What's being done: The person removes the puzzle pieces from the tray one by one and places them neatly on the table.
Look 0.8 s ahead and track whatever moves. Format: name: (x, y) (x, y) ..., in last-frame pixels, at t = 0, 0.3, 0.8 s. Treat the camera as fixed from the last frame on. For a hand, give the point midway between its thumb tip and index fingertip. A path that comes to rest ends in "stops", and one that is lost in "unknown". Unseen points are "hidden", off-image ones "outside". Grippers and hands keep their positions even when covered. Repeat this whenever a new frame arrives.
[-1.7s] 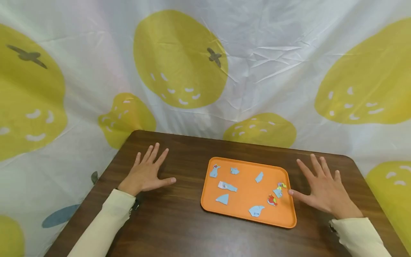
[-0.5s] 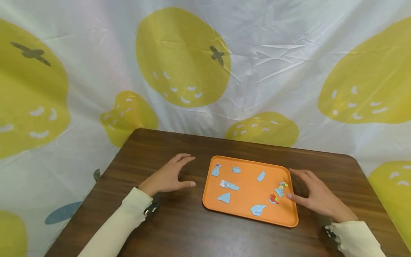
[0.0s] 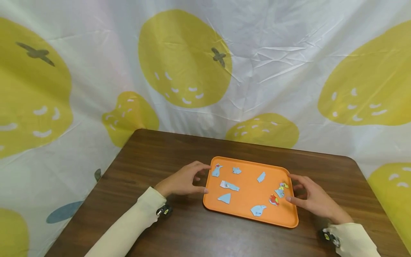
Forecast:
left hand: (212, 176) (217, 182) (226, 191)

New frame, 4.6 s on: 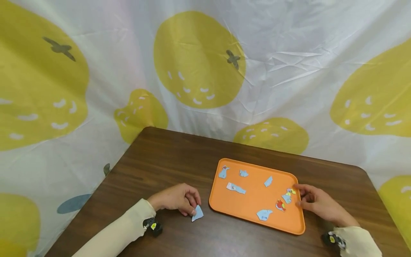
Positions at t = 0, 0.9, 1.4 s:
left hand: (200, 205) (202, 192) (216, 172)

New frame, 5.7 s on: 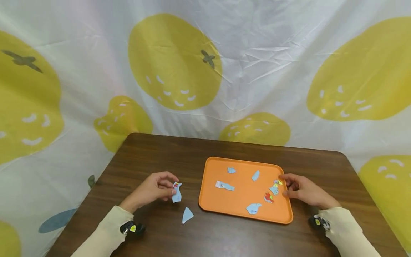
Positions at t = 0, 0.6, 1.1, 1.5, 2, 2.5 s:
curved blue puzzle piece with red-marked tip: (177, 192) (174, 208) (174, 211) stops
left hand: (182, 183) (180, 199) (180, 202) (182, 203) (183, 200) (189, 188)

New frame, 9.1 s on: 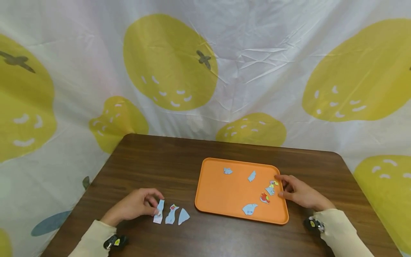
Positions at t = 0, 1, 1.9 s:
left hand: (167, 202) (166, 198) (178, 179)

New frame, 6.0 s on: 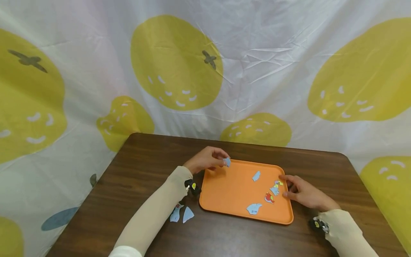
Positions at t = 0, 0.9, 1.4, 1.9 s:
small jagged blue puzzle piece: (227, 162) (214, 169) (198, 176) (179, 187)
left hand: (229, 159) (217, 165) (201, 172) (183, 182)

